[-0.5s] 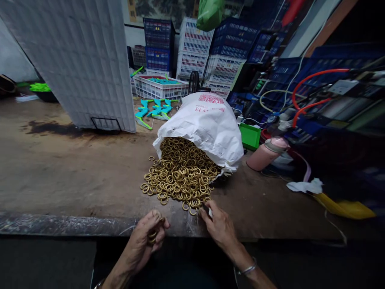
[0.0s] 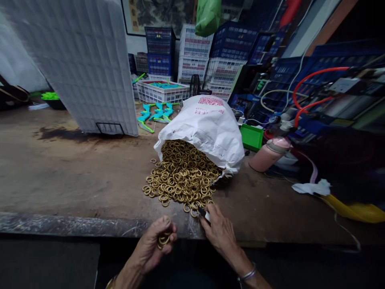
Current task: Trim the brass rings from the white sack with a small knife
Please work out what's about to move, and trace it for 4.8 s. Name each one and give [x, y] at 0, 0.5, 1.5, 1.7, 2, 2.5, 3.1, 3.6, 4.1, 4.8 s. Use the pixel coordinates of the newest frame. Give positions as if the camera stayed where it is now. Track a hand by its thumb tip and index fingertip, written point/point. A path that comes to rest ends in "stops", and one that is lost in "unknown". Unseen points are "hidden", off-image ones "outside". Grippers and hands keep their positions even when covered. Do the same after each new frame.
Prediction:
small knife with white handle: [205, 214] [195, 212] [187, 211] [189, 213] [180, 226] [186, 218] [212, 207] [210, 206] [191, 213] [191, 217]
handful of brass rings: [164, 238] hidden hidden hidden hidden [160, 245] [164, 236] [166, 231] stops
brass ring: hidden [183, 219] [176, 220] [176, 219] [174, 220] [176, 234] [172, 221] hidden hidden hidden
brass ring: hidden hidden hidden hidden hidden hidden [209, 202] [196, 211] [179, 217] [178, 216]
left hand: [171, 219]/[169, 225] [180, 224]/[184, 215] [177, 220]/[176, 229] [174, 220]/[173, 227] [174, 219]/[171, 226] [174, 232]/[170, 245] [172, 216]/[176, 216] [185, 213]/[184, 212] [179, 217]/[182, 225] [176, 216]/[173, 224]
right hand: [204, 216]/[204, 213] [183, 215]/[186, 218] [178, 213]/[179, 225] [180, 213]/[178, 223] [185, 231]/[175, 228] [195, 228]/[184, 220] [212, 209]/[209, 202] [199, 206]/[201, 209] [181, 211]/[184, 217] [183, 213]/[182, 221]

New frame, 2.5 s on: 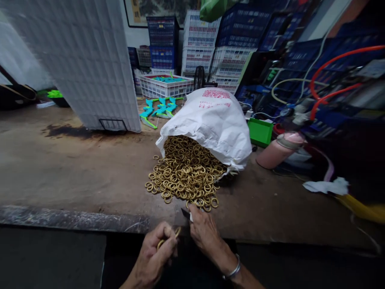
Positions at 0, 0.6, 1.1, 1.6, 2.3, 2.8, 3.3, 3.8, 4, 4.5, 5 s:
small knife with white handle: [188, 215] [216, 205] [213, 205] [194, 211] [193, 215] [185, 220] [183, 201] [178, 189] [182, 189] [185, 201] [180, 205]
handful of brass rings: [161, 243] [166, 233] [167, 228] [168, 224] [166, 226] [164, 228] [156, 242] [154, 234] [156, 232] [157, 214] [158, 219]
brass ring: [177, 233] [174, 218] hidden hidden hidden hidden hidden hidden hidden hidden hidden
brass ring: hidden [213, 199] [199, 209] [182, 215] [180, 214] [179, 215] [165, 220] hidden hidden hidden hidden
brass ring: hidden hidden hidden hidden hidden hidden hidden hidden [179, 192] [168, 204] [169, 205]
left hand: [176, 231]/[172, 243] [173, 214]/[178, 213] [188, 211]/[186, 210] [181, 215]/[184, 222] [178, 214]/[175, 222] [176, 217]/[174, 228] [165, 220]/[165, 231] [160, 216]/[163, 219] [164, 211]/[163, 218] [167, 203]/[169, 209] [170, 211]/[172, 215]
right hand: [197, 225]/[186, 217] [216, 207]/[212, 200] [202, 204]/[205, 207] [183, 209]/[186, 215] [185, 211]/[185, 218] [189, 226]/[180, 222] [193, 205]/[184, 197] [187, 191]/[182, 189] [185, 191]/[181, 189] [173, 199]/[174, 205] [171, 201]/[175, 210]

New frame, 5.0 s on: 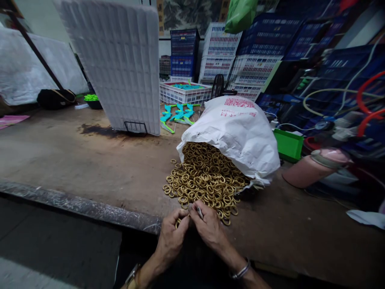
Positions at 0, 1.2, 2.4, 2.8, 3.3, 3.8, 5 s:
small knife with white handle: [200, 213] [196, 223] [197, 202] [199, 213] [201, 210] [201, 212] [191, 197]
handful of brass rings: [177, 223] [178, 228] [175, 231] [177, 226] [179, 220] hidden hidden
brass ring: [189, 211] [190, 217] [182, 219] hidden hidden hidden hidden
left hand: [190, 217]/[191, 221] [189, 219]/[185, 230] [183, 215]/[181, 217] [185, 208]/[184, 211] [190, 212]/[189, 217] [191, 215]/[190, 225] [175, 253]/[174, 262]
right hand: [191, 207]/[194, 217] [201, 229]/[191, 223] [196, 203]/[190, 200] [191, 210]/[190, 217] [191, 207]/[195, 221] [191, 210]/[194, 221] [196, 201]/[188, 191]

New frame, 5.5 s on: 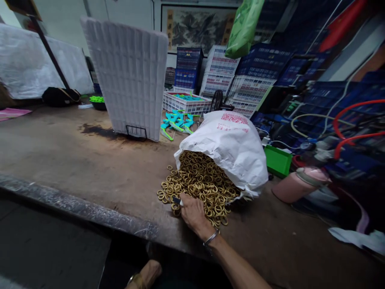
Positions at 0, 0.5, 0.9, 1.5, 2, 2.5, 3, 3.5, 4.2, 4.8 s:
small knife with white handle: [179, 201] [197, 213] [197, 227] [203, 231] [191, 237] [193, 221] [183, 210] [196, 211] [192, 217] [190, 226]
brass ring: [176, 208] [187, 212] [185, 224] [191, 233] [187, 232] [187, 239] [171, 239] hidden hidden hidden
brass ring: hidden hidden hidden hidden hidden hidden [179, 211] [183, 214] [182, 221] [180, 223]
right hand: [186, 204]/[181, 202] [190, 210]/[183, 210] [187, 223]/[181, 227] [193, 225]/[195, 241] [193, 242]/[185, 241] [201, 227]/[191, 223] [191, 212]/[185, 207] [186, 209]/[188, 223] [183, 213]/[186, 229] [184, 224]/[180, 229]

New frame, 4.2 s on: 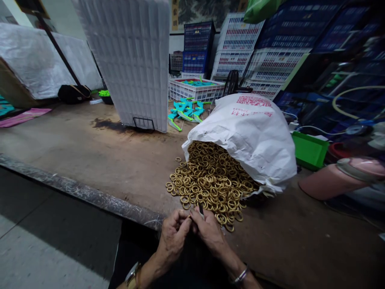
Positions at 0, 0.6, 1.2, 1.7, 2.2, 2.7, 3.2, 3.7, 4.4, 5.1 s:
small knife with white handle: [202, 212] [199, 221] [191, 224] [183, 208] [183, 205] [201, 203] [200, 209] [195, 212] [190, 221] [178, 202]
brass ring: hidden hidden hidden [166, 247] [163, 240] hidden hidden hidden hidden [162, 237]
brass ring: [190, 216] [188, 217] [186, 219] [175, 225] [167, 233] hidden hidden hidden hidden [163, 233]
brass ring: hidden hidden hidden hidden hidden [187, 210] [184, 212] [184, 214] [183, 214] [168, 222]
left hand: [192, 219]/[193, 222] [185, 215]/[185, 225] [183, 221]/[182, 232] [175, 220]/[179, 231] [170, 219]/[172, 221] [181, 210]/[180, 208] [184, 212]/[182, 220] [184, 215]/[183, 224] [183, 215]/[180, 224] [168, 214]/[172, 216]
right hand: [191, 208]/[195, 224] [193, 219]/[188, 224] [196, 231]/[187, 223] [192, 213]/[186, 204] [192, 210]/[186, 204] [189, 202]/[190, 208] [188, 208]/[188, 213] [186, 210]/[187, 219] [195, 227]/[186, 220] [187, 207]/[181, 199]

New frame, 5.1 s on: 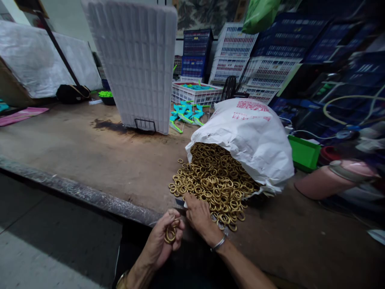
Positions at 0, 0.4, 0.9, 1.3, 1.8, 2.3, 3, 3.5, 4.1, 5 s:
small knife with white handle: [182, 203] [183, 202] [199, 204] [199, 205] [197, 208] [197, 208] [190, 218] [188, 207] [196, 208] [199, 209]
brass ring: [175, 222] [173, 225] hidden hidden hidden hidden hidden [168, 230] hidden hidden
brass ring: hidden hidden [186, 206] [187, 210] [186, 213] [185, 212] [185, 214] [173, 219] hidden hidden
left hand: [175, 214]/[179, 216] [175, 210]/[176, 216] [186, 207]/[185, 204] [186, 209]/[184, 212] [186, 211]/[184, 218] [184, 211]/[183, 220] [183, 213]/[181, 223] [172, 213]/[176, 223] [176, 208]/[177, 210] [188, 212]/[187, 223]
right hand: [191, 208]/[184, 200] [192, 207]/[186, 201] [189, 205]/[190, 210] [189, 204]/[190, 212] [188, 208]/[190, 214] [188, 207]/[188, 215] [194, 225]/[186, 220] [193, 212]/[190, 205] [191, 207]/[190, 210] [189, 208]/[190, 216]

